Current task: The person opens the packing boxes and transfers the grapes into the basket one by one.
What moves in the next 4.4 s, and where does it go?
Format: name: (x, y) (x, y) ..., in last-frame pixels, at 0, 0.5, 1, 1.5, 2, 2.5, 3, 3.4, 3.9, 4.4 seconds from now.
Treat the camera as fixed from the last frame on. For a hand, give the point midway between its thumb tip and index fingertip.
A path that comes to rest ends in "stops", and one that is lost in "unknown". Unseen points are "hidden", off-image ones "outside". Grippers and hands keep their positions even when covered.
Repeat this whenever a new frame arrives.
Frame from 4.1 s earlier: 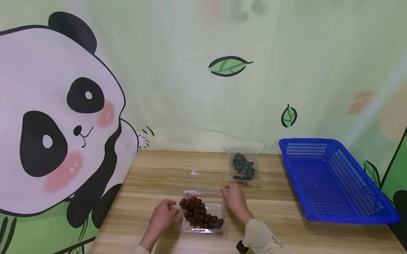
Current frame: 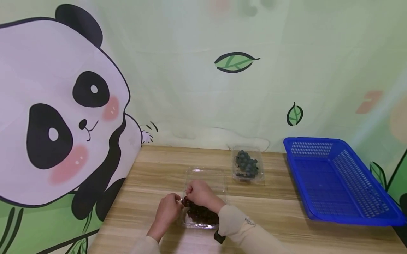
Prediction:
bunch of dark red grapes: (200, 212) (202, 213) (202, 211) (199, 204) (197, 200) (196, 197) (193, 193) (190, 190) (192, 181) (191, 176)
right hand: (189, 192) (187, 195) (189, 189) (193, 184) (193, 180) (193, 175) (189, 172) (188, 169) (190, 160) (190, 154)

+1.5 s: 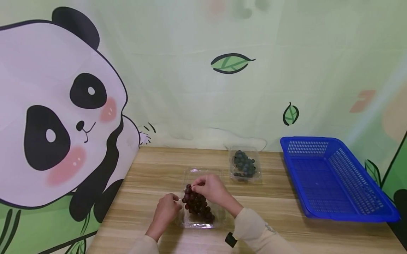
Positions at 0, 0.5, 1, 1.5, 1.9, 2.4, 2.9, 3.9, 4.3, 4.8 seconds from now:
bunch of dark red grapes: (197, 204) (195, 200) (194, 196) (190, 192) (188, 190) (190, 181) (189, 176) (199, 174) (204, 173) (209, 174)
right hand: (191, 184) (191, 180) (191, 175) (187, 172) (186, 169) (188, 160) (187, 154) (197, 152) (203, 152) (208, 152)

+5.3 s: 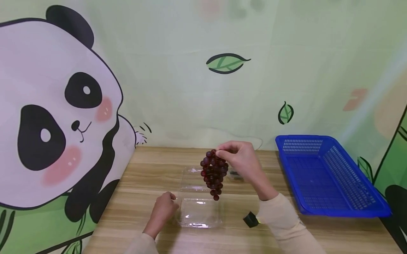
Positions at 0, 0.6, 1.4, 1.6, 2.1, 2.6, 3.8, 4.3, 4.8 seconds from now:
bunch of dark red grapes: (214, 172) (225, 173) (236, 173) (240, 173) (252, 174) (269, 174) (304, 170) (312, 170) (324, 170)
right hand: (213, 150) (223, 151) (235, 151) (239, 151) (251, 152) (269, 151) (304, 147) (312, 147) (326, 147)

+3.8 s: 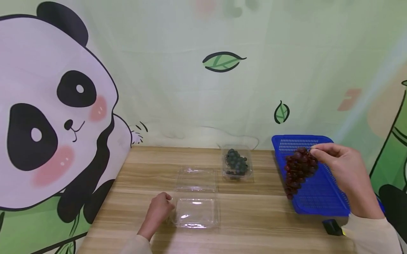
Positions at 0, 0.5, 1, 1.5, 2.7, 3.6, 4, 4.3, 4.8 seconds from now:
bunch of dark red grapes: (300, 170) (307, 170) (319, 170) (334, 171) (363, 174) hidden hidden (366, 174) (359, 169)
right hand: (299, 147) (308, 147) (321, 147) (336, 148) (370, 155) unknown

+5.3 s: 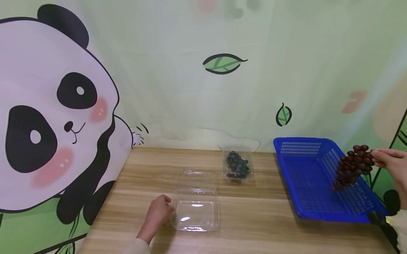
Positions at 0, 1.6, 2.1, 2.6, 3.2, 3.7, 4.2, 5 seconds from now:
bunch of dark red grapes: (354, 166) (329, 147) (325, 145) (322, 146) (320, 150) (321, 153) (322, 158) (325, 166)
right hand: (356, 147) (330, 133) (324, 132) (321, 133) (318, 138) (319, 143) (320, 148) (323, 156)

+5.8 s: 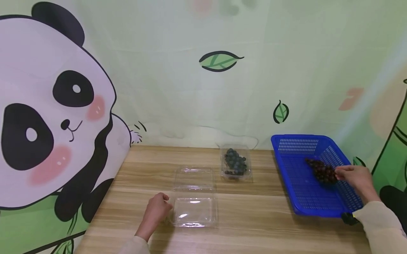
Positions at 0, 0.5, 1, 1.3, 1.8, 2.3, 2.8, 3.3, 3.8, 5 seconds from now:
right hand: (325, 167) (327, 172) (326, 177) (326, 179) (326, 183) (325, 185) (326, 186) (326, 186) (327, 185) (319, 179)

